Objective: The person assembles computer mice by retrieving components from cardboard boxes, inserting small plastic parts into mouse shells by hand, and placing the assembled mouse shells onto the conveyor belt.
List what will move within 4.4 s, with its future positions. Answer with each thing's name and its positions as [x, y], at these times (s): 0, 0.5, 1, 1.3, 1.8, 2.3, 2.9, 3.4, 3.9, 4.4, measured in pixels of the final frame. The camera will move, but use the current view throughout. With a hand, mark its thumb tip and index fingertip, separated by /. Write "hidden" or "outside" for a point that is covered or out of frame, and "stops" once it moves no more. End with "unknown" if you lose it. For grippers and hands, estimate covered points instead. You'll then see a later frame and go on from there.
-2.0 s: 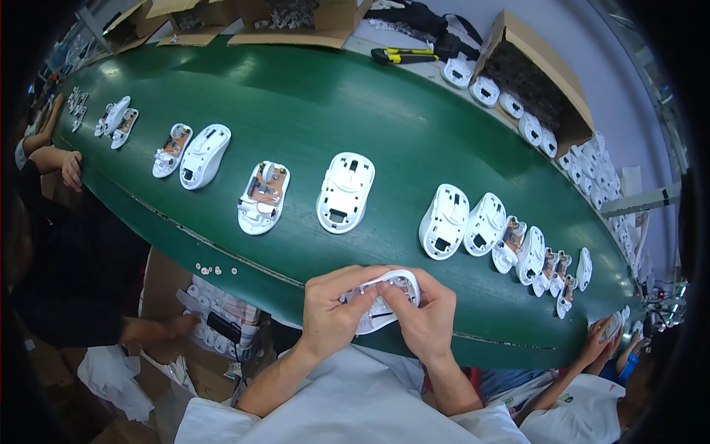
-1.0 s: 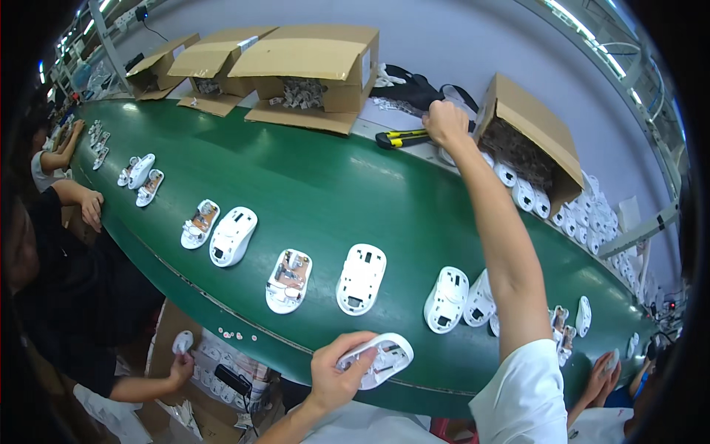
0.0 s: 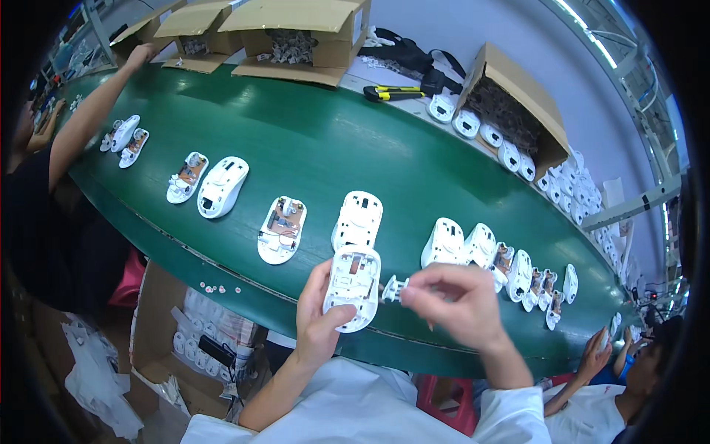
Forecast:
white mouse top shell: [353, 287] [366, 288] [355, 283] [347, 283] [350, 286] [337, 280] [332, 278] [325, 277] [326, 272] [328, 266]
small white plastic button piece: [394, 290] [378, 288] [368, 284] hidden hidden hidden hidden hidden hidden hidden
left hand: [354, 307]/[346, 259] [372, 302]/[365, 265] [365, 289]/[358, 264] [357, 288]/[352, 263] [358, 286]/[358, 260] [345, 280]/[345, 256] [333, 285]/[331, 251] [323, 285]/[319, 247] [323, 282]/[324, 245] [332, 273]/[330, 238]
right hand: [408, 293]/[407, 287] [384, 300]/[389, 302] [374, 292]/[379, 295] [376, 279]/[372, 278] [370, 284]/[359, 286] [357, 287]/[348, 275] [348, 298]/[353, 279] [340, 291]/[343, 278] [347, 277]/[335, 288] [465, 135]/[467, 150]

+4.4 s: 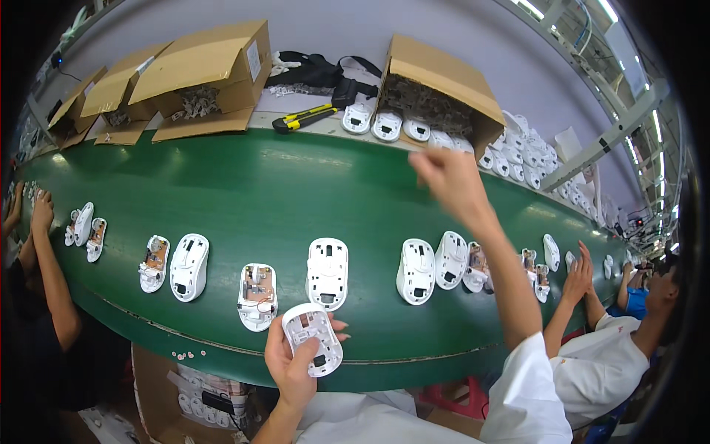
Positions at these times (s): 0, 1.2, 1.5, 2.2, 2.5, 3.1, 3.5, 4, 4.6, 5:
white mouse top shell: [312, 340] [303, 340] [298, 341] [281, 350] [285, 350] [308, 349] [305, 343] [303, 343] [287, 340] [279, 344]
long white slotted plastic strip: hidden hidden hidden [353, 246] [329, 343] [332, 351] [335, 357] [319, 329] [303, 329] [293, 333]
left hand: [317, 345]/[306, 311] [306, 347]/[291, 313] [302, 347]/[287, 313] [252, 327]/[283, 309] [307, 365]/[280, 320] [323, 373]/[306, 324] [318, 367]/[305, 318] [322, 373]/[307, 319] [308, 371]/[295, 316] [296, 365]/[286, 320]
right hand: [421, 164]/[425, 176] [398, 84]/[407, 77] [404, 86]/[414, 76] [382, 252]/[371, 235] [333, 367]/[335, 346] [340, 368]/[326, 346] [343, 359]/[336, 337] [324, 334]/[325, 323] [308, 334]/[311, 321] [303, 324]/[299, 313]

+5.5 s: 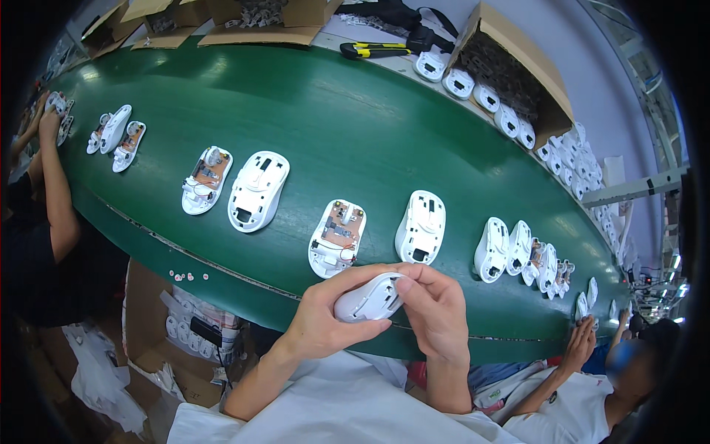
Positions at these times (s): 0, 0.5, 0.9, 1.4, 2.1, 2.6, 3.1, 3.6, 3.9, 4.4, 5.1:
white mouse top shell: [369, 299] [363, 293] [357, 294] [359, 288] [351, 283] [457, 260] [459, 244] [461, 229] stops
white mouse top shell: [422, 228] [422, 228] [422, 228] [422, 228] [422, 228] [422, 228] [374, 221] [403, 229] stops
left hand: [384, 325]/[394, 276] [370, 319]/[375, 268] [368, 316]/[372, 266] [363, 314]/[366, 262] [358, 309]/[356, 251] [407, 320]/[409, 266] [305, 289]/[315, 282] [147, 322]/[149, 318] [183, 309]/[186, 302] [174, 294]/[181, 298] [178, 307]/[181, 303]
right hand: [402, 284]/[390, 278] [391, 273]/[377, 272] [388, 271]/[375, 270] [373, 278]/[367, 271] [367, 276]/[364, 258] [494, 254]/[502, 226] [408, 206]/[413, 181] [229, 375]/[212, 362] [209, 354]/[180, 334] [192, 329]/[168, 307] [205, 324]/[182, 305]

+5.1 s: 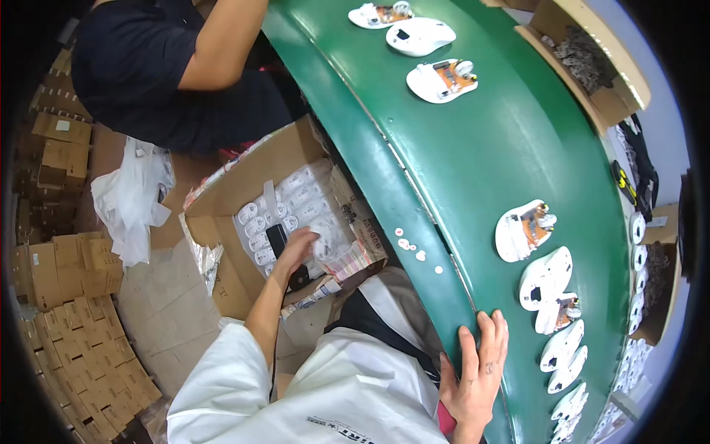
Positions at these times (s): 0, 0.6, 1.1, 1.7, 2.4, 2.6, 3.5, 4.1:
white mouse top shell: [323, 241] [563, 398] outside [597, 334] [516, 381] [466, 415] [551, 427] [569, 403]
small white plastic button piece: hidden hidden hidden hidden [595, 70] [597, 136] [561, 438] [576, 407]
left hand: [313, 244]/[317, 240] [530, 427]/[566, 377] outside/[570, 432] [597, 354]/[607, 319] [514, 399]/[522, 366] [470, 430]/[473, 397] [556, 432]/[569, 404] [559, 418]/[580, 388]
right hand: [452, 353]/[462, 331] [548, 425]/[571, 401] outside [625, 95]/[622, 92] [590, 89]/[589, 90] [601, 131]/[594, 129] [560, 440]/[563, 438] [572, 412]/[578, 411]

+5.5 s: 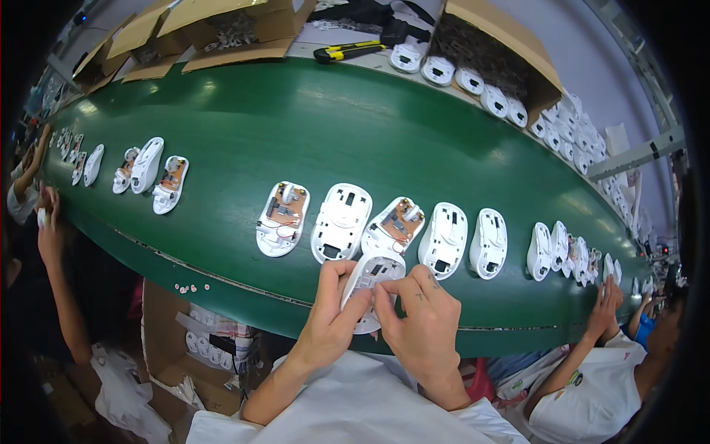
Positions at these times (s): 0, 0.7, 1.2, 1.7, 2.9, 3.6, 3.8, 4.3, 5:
white mouse top shell: [373, 289] [338, 314] [322, 388] [313, 394] [217, 421] [208, 380] [208, 373] [218, 355] [205, 379]
left hand: [368, 297]/[365, 257] [332, 307]/[336, 284] [285, 390]/[289, 368] [278, 386]/[283, 374] [201, 425]/[187, 416] [191, 346]/[187, 346] [182, 334]/[195, 343] [220, 303]/[219, 299] [196, 322]/[189, 311]
right hand: [386, 293]/[388, 288] [353, 300]/[354, 276] [323, 353]/[332, 338] [310, 367]/[317, 354] [230, 400]/[237, 391] [198, 369]/[200, 365] [198, 363]/[200, 355] [209, 347]/[212, 334] [195, 368]/[197, 361]

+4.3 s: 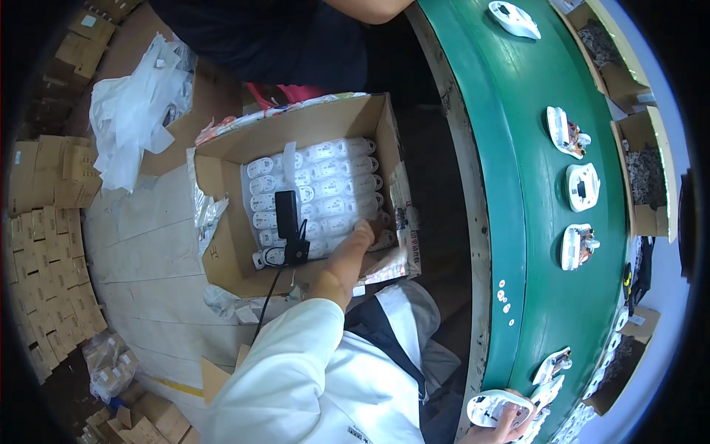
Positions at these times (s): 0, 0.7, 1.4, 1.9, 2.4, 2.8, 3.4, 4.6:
white mouse top shell: [500, 410] [506, 435] outside outside outside outside outside outside
right hand: [509, 403]/[520, 397] [518, 428]/[524, 425] outside outside outside [606, 421]/[602, 421] [611, 366]/[602, 369] outside

